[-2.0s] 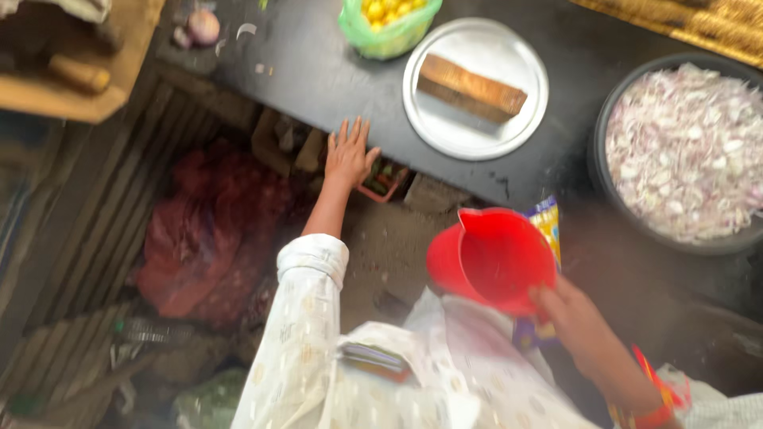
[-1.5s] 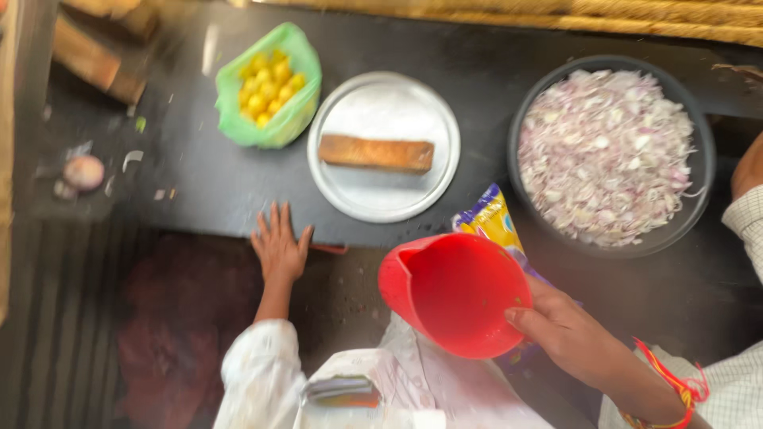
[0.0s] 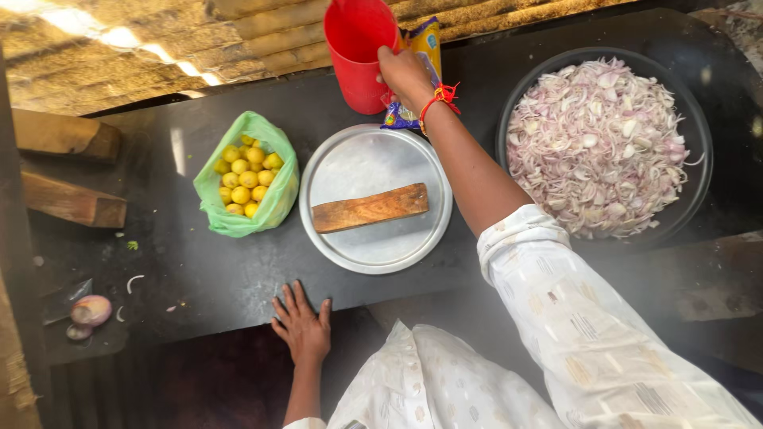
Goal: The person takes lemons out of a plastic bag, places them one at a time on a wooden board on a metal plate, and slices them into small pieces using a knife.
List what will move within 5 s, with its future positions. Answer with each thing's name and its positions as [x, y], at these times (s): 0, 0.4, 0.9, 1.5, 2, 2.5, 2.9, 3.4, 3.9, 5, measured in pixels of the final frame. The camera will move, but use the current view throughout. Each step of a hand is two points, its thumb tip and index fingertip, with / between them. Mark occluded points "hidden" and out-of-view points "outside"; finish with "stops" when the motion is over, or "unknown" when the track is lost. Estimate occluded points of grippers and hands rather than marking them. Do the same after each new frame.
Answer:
purple and yellow packet: [417, 69] [412, 76] [428, 85] [470, 96] [456, 84] stops
orange-handled knife: hidden hidden hidden hidden outside outside outside outside [72, 155] [486, 187]
left hand: [328, 299]/[294, 282] [335, 291]/[302, 274] [336, 293]/[305, 276] [339, 295]/[306, 277] [350, 291]/[318, 273] [341, 282]/[311, 263] [307, 270]/[292, 264] [279, 263]/[264, 254] [294, 252]/[277, 244] [309, 260]/[296, 248]
right hand: [384, 50]/[382, 72] [369, 30]/[370, 50] [406, 60]/[417, 68] [459, 122]/[475, 109] [465, 173]/[470, 171] [412, 266]/[416, 258] [155, 260]/[148, 260] outside [126, 181]/[120, 172] [474, 229]/[481, 236]

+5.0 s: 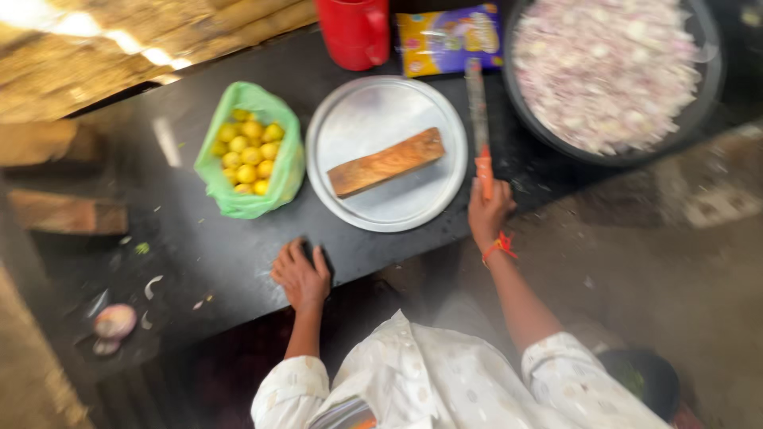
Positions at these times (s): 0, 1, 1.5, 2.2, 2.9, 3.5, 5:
red plastic jug: [354, 26] [354, 26] [354, 26] [354, 26] [354, 26] [354, 26] [292, 23]
orange-handled knife: [480, 133] [476, 151] [478, 159] [489, 159] [495, 153] [495, 145] hidden
green plastic bag of lemons: [249, 150] [249, 150] [249, 150] [249, 150] [268, 164] [198, 221] [191, 217]
left hand: [320, 244]/[302, 235] [310, 265]/[293, 254] [317, 265]/[299, 253] [225, 227]/[192, 224] [211, 186]/[207, 181] [155, 247]/[144, 242] [251, 231]/[229, 213]
right hand: [476, 178]/[484, 184] [477, 211]/[481, 181] [475, 209]/[474, 195] [486, 205]/[499, 194] [494, 201]/[504, 192] [500, 181]/[515, 181] [324, 58]/[328, 60]

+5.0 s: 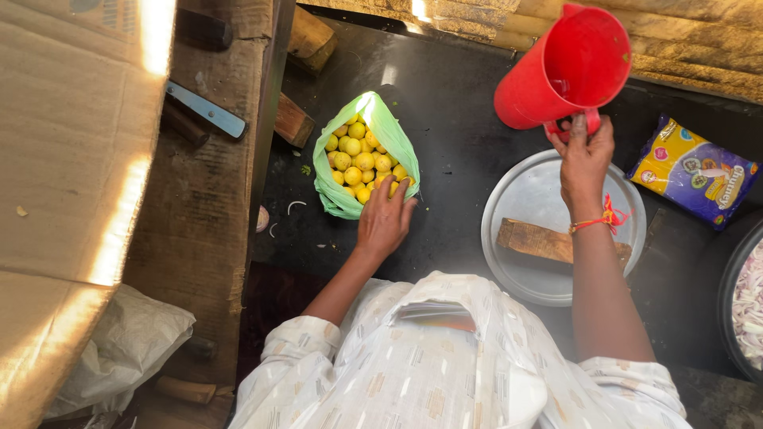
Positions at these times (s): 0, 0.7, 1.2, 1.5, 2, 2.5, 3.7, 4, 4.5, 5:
red plastic jug: [563, 69] [579, 81] stops
handful of yellow lemons: hidden hidden [337, 160] [354, 166] [356, 146] [435, 152] [572, 89] hidden hidden hidden
handful of yellow lemons: hidden hidden hidden hidden [407, 192] [576, 140] hidden hidden hidden hidden
left hand: [410, 203]/[405, 179] [373, 180]/[377, 153] [347, 166]/[341, 148] [359, 174]/[357, 155] [370, 163]/[364, 147] [452, 156]/[445, 134] unknown
right hand: [579, 116]/[576, 117] [506, 155]/[508, 155] [381, 181]/[373, 154] [381, 196]/[371, 181] [400, 200]/[403, 189] [547, 139]/[569, 136] [696, 295]/[689, 289] [680, 288]/[673, 284] [622, 266]/[614, 259] [446, 202]/[455, 179]

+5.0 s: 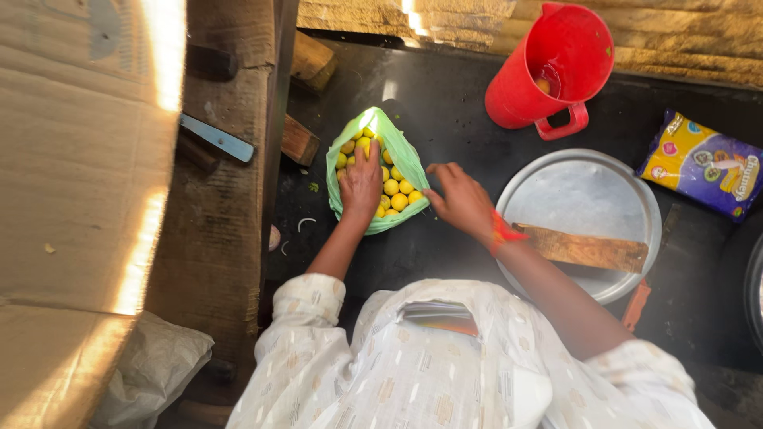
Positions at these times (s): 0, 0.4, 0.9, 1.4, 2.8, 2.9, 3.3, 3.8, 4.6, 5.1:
green plastic bag of lemons: [376, 170] [373, 172] [374, 170] [380, 170] [385, 175] [379, 176] [387, 169] [392, 160] [399, 169] [405, 163]
left hand: [376, 164]/[372, 145] [363, 179]/[356, 170] [399, 166]/[388, 144] [396, 153]/[394, 146] [564, 73]/[564, 66] [572, 61]/[568, 56] [382, 156]/[382, 149] [386, 146]/[377, 118] [372, 136]/[366, 132] [376, 136]/[372, 132]
right hand: [424, 193]/[431, 169] [421, 176]/[423, 161] [417, 173]/[421, 172] [428, 168]/[431, 170] [429, 210]/[429, 199] [425, 210]/[427, 200] [434, 170]/[431, 178] [435, 156]/[438, 156] [454, 162]/[448, 152] [461, 157]/[460, 145]

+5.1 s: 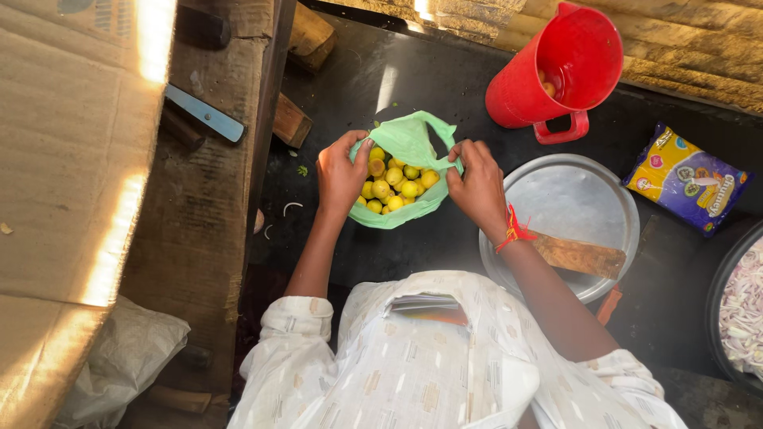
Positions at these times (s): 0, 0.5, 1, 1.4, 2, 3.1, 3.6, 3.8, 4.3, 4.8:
green plastic bag of lemons: [399, 170] [405, 172] [397, 172] [405, 186] stops
handful of yellow lemons: hidden hidden hidden [394, 160] [421, 177] [561, 57] hidden hidden hidden hidden
handful of yellow lemons: hidden hidden hidden hidden [372, 193] [420, 189] [546, 90] [563, 97] hidden hidden
left hand: [371, 141]/[367, 137] [373, 137]/[367, 128] [379, 193]/[378, 172] [378, 198]/[379, 183] [377, 202]/[375, 184] [430, 188]/[425, 178] [539, 101]/[553, 80] [548, 107]/[567, 91] [458, 158]/[452, 157] [414, 212]/[436, 192]
right hand: [453, 169]/[453, 158] [397, 204]/[389, 177] [403, 184]/[395, 166] [399, 170]/[388, 145] [419, 191]/[417, 165] [554, 69]/[567, 33] [643, 97]/[639, 89] [650, 203]/[641, 196] [605, 273]/[600, 267] [562, 269]/[555, 261]

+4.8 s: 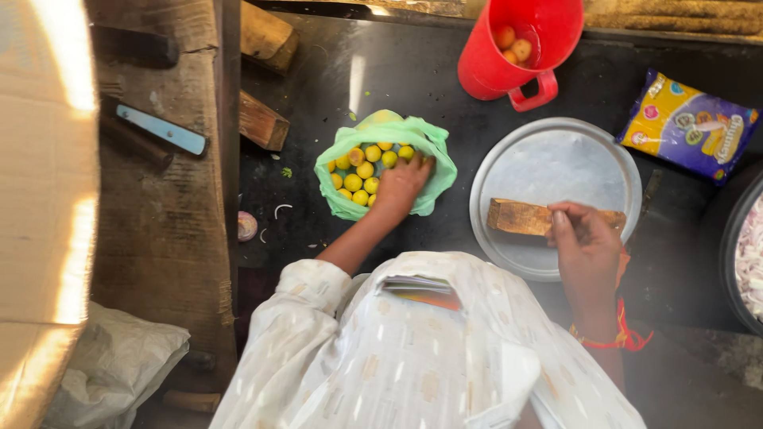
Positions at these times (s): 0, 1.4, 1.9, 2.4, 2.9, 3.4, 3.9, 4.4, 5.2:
green plastic bag of lemons: [385, 166] [385, 166] [385, 166] [385, 166] [385, 166] [373, 151] [376, 154] stops
handful of yellow lemons: hidden hidden [375, 160] [435, 91] outside hidden hidden hidden hidden
handful of yellow lemons: hidden hidden [408, 159] [467, 97] [550, 17] hidden hidden hidden hidden
handful of yellow lemons: hidden hidden hidden hidden hidden hidden [370, 184] [382, 173] hidden
handful of yellow lemons: hidden hidden hidden hidden hidden hidden [386, 190] [410, 172] [468, 121]
left hand: [410, 180]/[429, 156] [383, 143]/[373, 116] [390, 158]/[382, 140] [456, 91]/[444, 67] outside [361, 197]/[366, 180] [371, 198]/[366, 150] [395, 182]/[386, 155] [382, 159]/[378, 143]
right hand: [557, 216]/[551, 208] [401, 150]/[387, 115] [396, 162]/[395, 147] [461, 106]/[458, 79] outside [415, 165]/[410, 164] [390, 202]/[378, 171] [402, 190]/[396, 159] [455, 146]/[464, 104]

